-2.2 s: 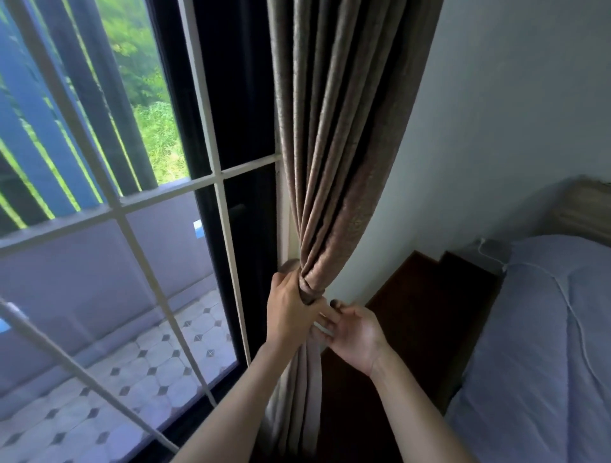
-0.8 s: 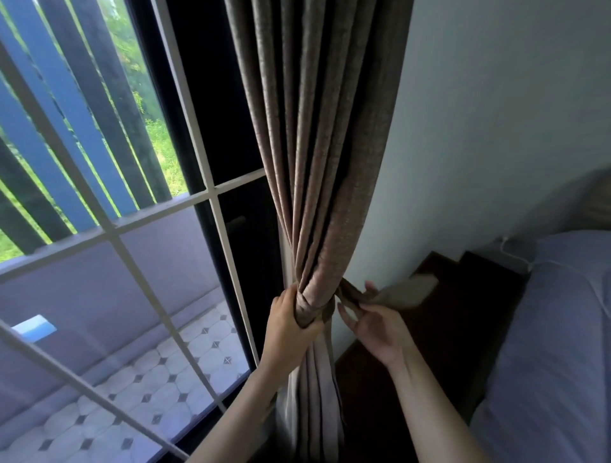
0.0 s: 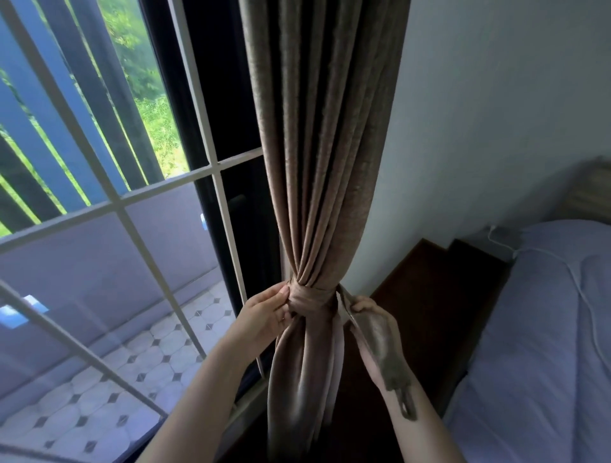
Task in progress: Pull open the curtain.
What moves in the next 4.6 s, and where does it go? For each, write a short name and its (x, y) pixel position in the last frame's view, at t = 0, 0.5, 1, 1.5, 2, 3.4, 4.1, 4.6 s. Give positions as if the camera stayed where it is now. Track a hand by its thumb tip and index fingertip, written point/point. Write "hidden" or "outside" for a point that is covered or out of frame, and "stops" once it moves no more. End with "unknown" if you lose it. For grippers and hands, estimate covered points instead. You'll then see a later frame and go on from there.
brown pleated curtain: (318, 181) (305, 193) (303, 184) (288, 180) (263, 187) (283, 173) (380, 119) (428, 130)
brown fabric tieback: (344, 307) (322, 332) (304, 337) (271, 315) (256, 314) (230, 309) (284, 284) (336, 250)
left hand: (289, 292)/(299, 284) (268, 302)/(281, 307) (258, 308)/(270, 301) (285, 325)/(271, 329) (249, 331)/(245, 330) (225, 305)/(231, 303) (272, 282)/(284, 283) (330, 248)/(332, 256)

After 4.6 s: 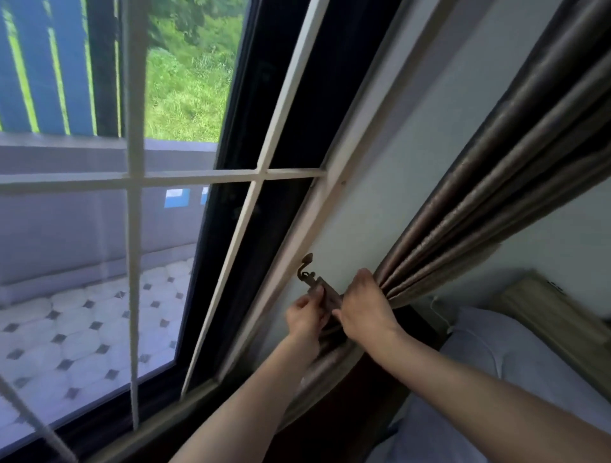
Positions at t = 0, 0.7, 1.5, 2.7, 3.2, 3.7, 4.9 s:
brown pleated curtain: (463, 215) (445, 224) (426, 211) (411, 204) (389, 197) (378, 191) (388, 200)
brown fabric tieback: (329, 296) (331, 287) (329, 284) (342, 280) (349, 295) (351, 296) (327, 290)
left hand: (324, 292)/(324, 301) (321, 284)/(312, 282) (315, 280)/(314, 268) (333, 301)/(329, 289) (331, 284)/(325, 282) (338, 290)/(331, 283) (270, 313)/(283, 314)
right hand: (334, 304)/(346, 278) (359, 299)/(343, 270) (342, 306)/(331, 264) (354, 301)/(344, 294) (352, 297)/(360, 286) (327, 313)/(335, 318) (315, 301)/(319, 323)

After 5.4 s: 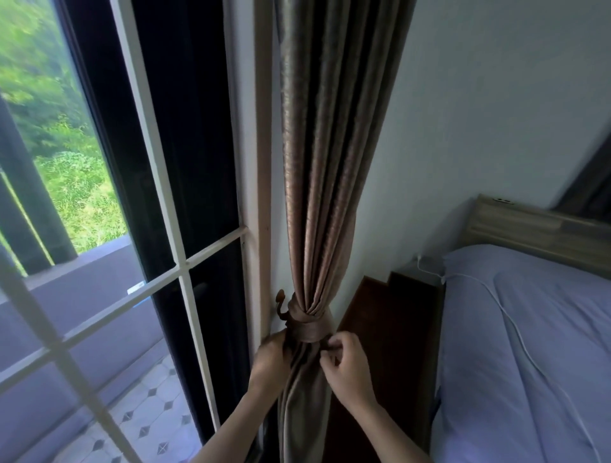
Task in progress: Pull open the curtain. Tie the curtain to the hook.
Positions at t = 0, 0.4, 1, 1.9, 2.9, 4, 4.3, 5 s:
brown pleated curtain: (321, 210) (321, 218) (314, 167) (324, 213) (318, 212) (312, 238) (312, 238) hidden
left hand: (288, 346)/(290, 331) (285, 362)/(294, 371) (291, 284)/(298, 288) (300, 293)/(298, 300) (297, 330)/(297, 320) outside outside unknown
right hand: (322, 352)/(324, 347) (334, 346)/(328, 348) (336, 254)/(331, 256) (323, 279)/(328, 281) (318, 316)/(316, 314) outside/(215, 428) outside unknown

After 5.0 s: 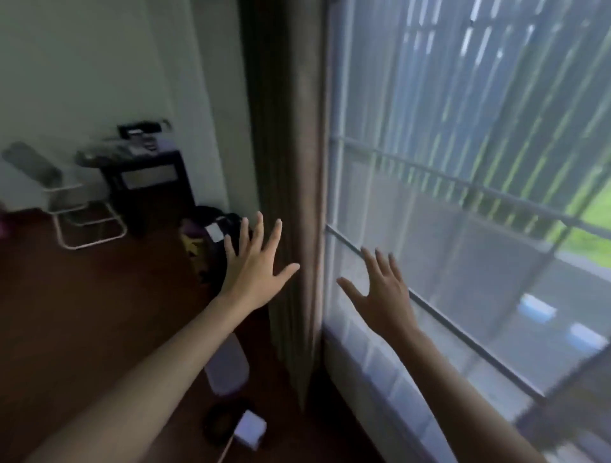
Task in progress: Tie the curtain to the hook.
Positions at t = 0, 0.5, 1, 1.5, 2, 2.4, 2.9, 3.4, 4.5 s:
brown pleated curtain: (289, 181) (289, 181) (289, 181) (289, 181) (290, 57) (311, 78) (300, 101) (292, 106) (306, 139)
left hand: (296, 261)/(276, 217) (205, 138)/(198, 112) (208, 102)/(205, 84) (237, 70)/(239, 61) (246, 79)/(251, 75) (251, 139)/(242, 137) (236, 136)/(238, 148) (233, 145)/(232, 145) (232, 154)/(239, 152)
right hand: (340, 278)/(364, 246) (246, 134)/(262, 102) (218, 77)/(229, 45) (217, 78)/(228, 50) (217, 79)/(223, 49) (212, 78)/(216, 49) (233, 93)/(231, 61) (246, 132)/(239, 95) (236, 197)/(241, 170)

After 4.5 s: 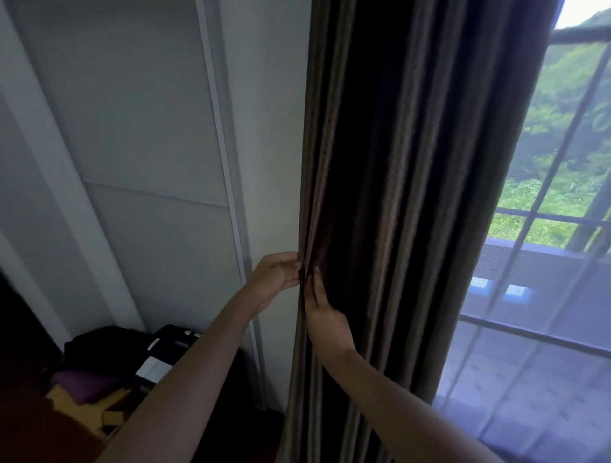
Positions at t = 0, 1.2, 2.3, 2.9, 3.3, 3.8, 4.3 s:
left hand: (302, 266)/(312, 259) (295, 258)/(291, 243) (312, 264)/(314, 258) (306, 270)/(312, 266) (308, 271)/(309, 273) (307, 275)/(310, 270) (313, 273)/(324, 269)
right hand: (329, 330)/(316, 284) (357, 266)/(368, 223) (345, 282)/(349, 282) (315, 333)/(309, 291) (313, 312)/(316, 281) (370, 255)/(393, 213) (326, 314)/(321, 276)

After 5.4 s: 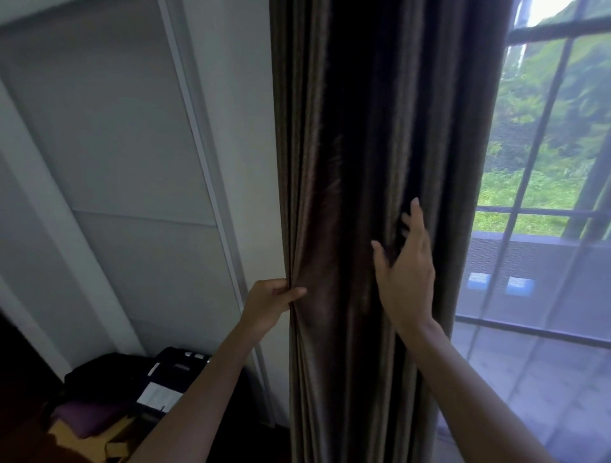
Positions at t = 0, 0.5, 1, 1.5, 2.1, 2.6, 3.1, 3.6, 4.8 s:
brown pleated curtain: (374, 220) (376, 218) (375, 219) (381, 224) (374, 228) (373, 228) (373, 230) (378, 233) (366, 240)
left hand: (304, 287)/(302, 290) (306, 288)/(304, 294) (308, 288)/(310, 293) (320, 299)/(320, 295) (306, 286)/(309, 282) (303, 284)/(306, 284) (305, 285)/(311, 285) (302, 293)/(312, 288) (324, 292)/(327, 291)
right hand: (379, 242)/(418, 203) (334, 296)/(340, 252) (319, 326)/(313, 281) (318, 345)/(313, 304) (418, 233)/(438, 188) (361, 303)/(363, 258) (315, 332)/(308, 290) (318, 350)/(311, 309) (422, 285)/(431, 249)

